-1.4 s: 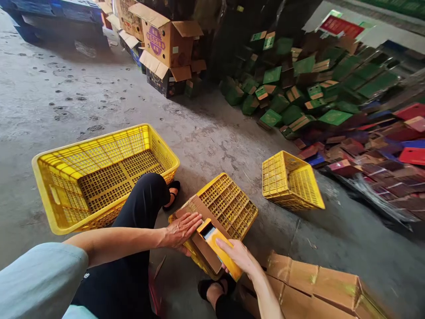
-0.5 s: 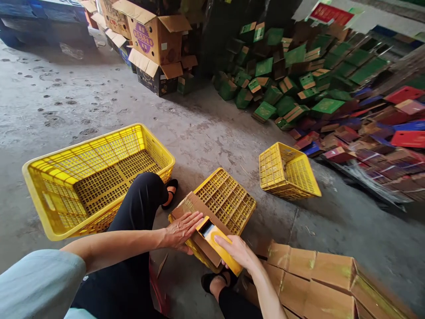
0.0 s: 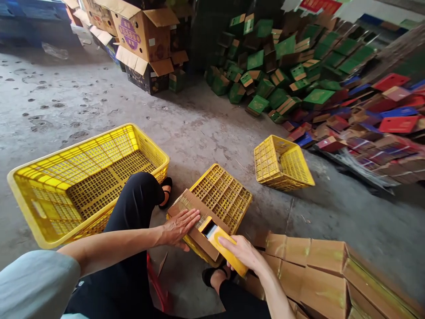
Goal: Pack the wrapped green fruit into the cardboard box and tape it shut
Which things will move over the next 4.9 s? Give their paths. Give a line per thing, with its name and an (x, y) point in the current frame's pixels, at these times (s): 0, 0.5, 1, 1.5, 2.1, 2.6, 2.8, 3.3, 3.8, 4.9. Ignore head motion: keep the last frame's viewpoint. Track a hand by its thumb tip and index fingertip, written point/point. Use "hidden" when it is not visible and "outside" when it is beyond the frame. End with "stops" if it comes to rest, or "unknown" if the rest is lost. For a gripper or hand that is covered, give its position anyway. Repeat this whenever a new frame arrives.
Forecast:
yellow tape dispenser: (222, 245) (221, 248) (228, 255) (232, 257) (233, 259) (236, 263) (237, 263) (241, 268) (242, 268) (254, 283)
left hand: (189, 252)/(201, 217) (192, 260)/(204, 225) (195, 265)/(208, 229) (198, 266)/(210, 229) (203, 268)/(213, 232) (208, 273)/(218, 238) (208, 274)/(218, 237) (212, 276)/(221, 240) (212, 276)/(221, 239) (216, 289)/(227, 251)
right hand: (218, 237)/(223, 248) (218, 240)/(223, 253) (223, 246)/(228, 257) (227, 247)/(231, 260) (230, 251)/(233, 263) (232, 254)/(238, 266) (233, 254)/(237, 267) (235, 258)/(240, 271) (238, 259)/(243, 271) (250, 276)/(256, 287)

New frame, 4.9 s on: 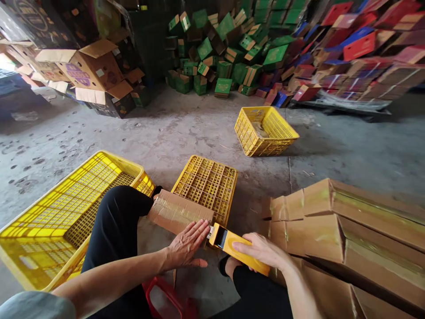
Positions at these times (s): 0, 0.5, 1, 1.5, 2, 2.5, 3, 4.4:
small brown cardboard box: (181, 216) (180, 219) (180, 219) (178, 217) (185, 221) (190, 222) (170, 219) (177, 219)
yellow tape dispenser: (238, 248) (240, 251) (246, 256) (246, 254) (256, 257) (210, 228) (195, 219) (201, 226)
left hand: (207, 270)/(211, 228) (210, 272)/(214, 233) (202, 267)/(213, 230) (196, 251)/(214, 220) (203, 253)/(217, 214) (175, 247)/(188, 200) (153, 255)/(169, 215) (163, 242)/(179, 218)
right hand: (231, 242)/(244, 251) (235, 247)/(244, 255) (240, 253)/(251, 261) (238, 250)/(247, 257) (249, 255)/(258, 260) (198, 222)/(220, 233) (182, 214)/(204, 223) (189, 221)/(213, 233)

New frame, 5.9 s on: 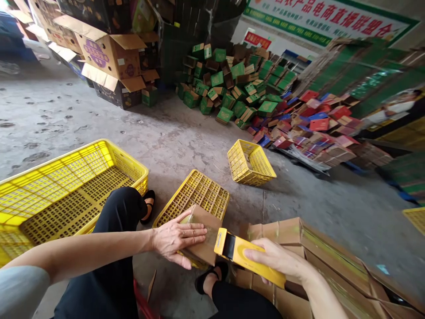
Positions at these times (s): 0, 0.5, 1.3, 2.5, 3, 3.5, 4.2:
small brown cardboard box: (200, 235) (200, 236) (205, 235) (207, 238) (210, 242) (206, 239) (207, 239)
yellow tape dispenser: (248, 255) (250, 258) (251, 261) (252, 270) (251, 273) (250, 271) (248, 270)
left hand: (192, 268)/(209, 238) (191, 268)/(209, 237) (195, 277)/(214, 244) (193, 280)/(216, 248) (205, 282)/(224, 256) (200, 273)/(216, 252) (212, 253)/(223, 222)
right hand: (243, 251)/(250, 260) (246, 253)/(253, 263) (250, 257)/(248, 263) (257, 268)/(246, 272) (255, 271)/(246, 274) (257, 273)/(245, 275) (252, 271)/(243, 273)

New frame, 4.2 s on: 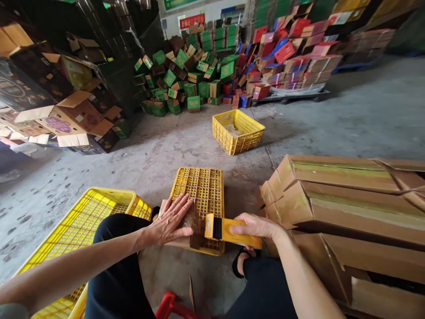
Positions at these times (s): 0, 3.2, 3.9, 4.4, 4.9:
small brown cardboard box: (181, 223) (188, 235) (193, 235) (194, 235) (199, 236)
yellow tape dispenser: (232, 231) (195, 235) (199, 236) (201, 236) (206, 239)
left hand: (191, 233)/(192, 200) (172, 256)/(176, 222) (183, 266)/(179, 227) (183, 266)/(180, 227) (193, 268)/(188, 228)
right hand: (230, 230)/(234, 236) (188, 229)/(200, 238) unknown

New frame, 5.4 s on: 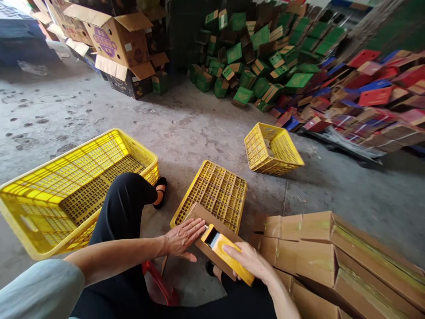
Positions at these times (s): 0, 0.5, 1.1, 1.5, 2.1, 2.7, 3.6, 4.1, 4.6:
small brown cardboard box: (212, 240) (212, 240) (212, 241) (212, 241) (212, 241) (215, 242) (199, 225) stops
yellow tape dispenser: (228, 253) (228, 257) (233, 261) (236, 263) (239, 266) (241, 265) (221, 241) (224, 247) (228, 250)
left hand: (196, 264)/(206, 227) (200, 267)/(209, 230) (203, 273)/(213, 235) (203, 274)/(213, 235) (206, 276)/(216, 238) (194, 256)/(218, 225) (183, 250)/(200, 220) (184, 251)/(201, 219) (189, 257)/(206, 225)

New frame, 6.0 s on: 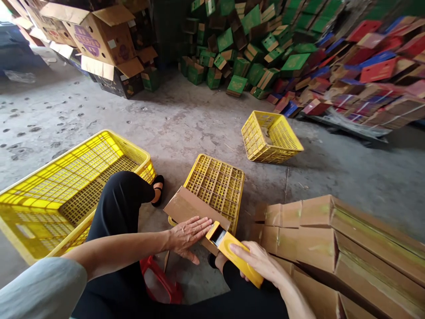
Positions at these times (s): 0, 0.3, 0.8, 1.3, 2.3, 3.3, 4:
yellow tape dispenser: (234, 253) (235, 255) (236, 256) (242, 262) (246, 266) (252, 270) (257, 272)
left hand: (199, 265)/(212, 226) (199, 263)/(212, 226) (202, 269)/(216, 229) (202, 274)/(217, 232) (207, 279)/(222, 237) (209, 279)/(226, 243) (210, 279)/(229, 248)
right hand: (229, 242)/(233, 254) (231, 245)/(236, 257) (231, 246)/(236, 257) (237, 251)/(241, 262) (241, 257)/(245, 266) (247, 261)/(251, 271) (253, 264)/(255, 273)

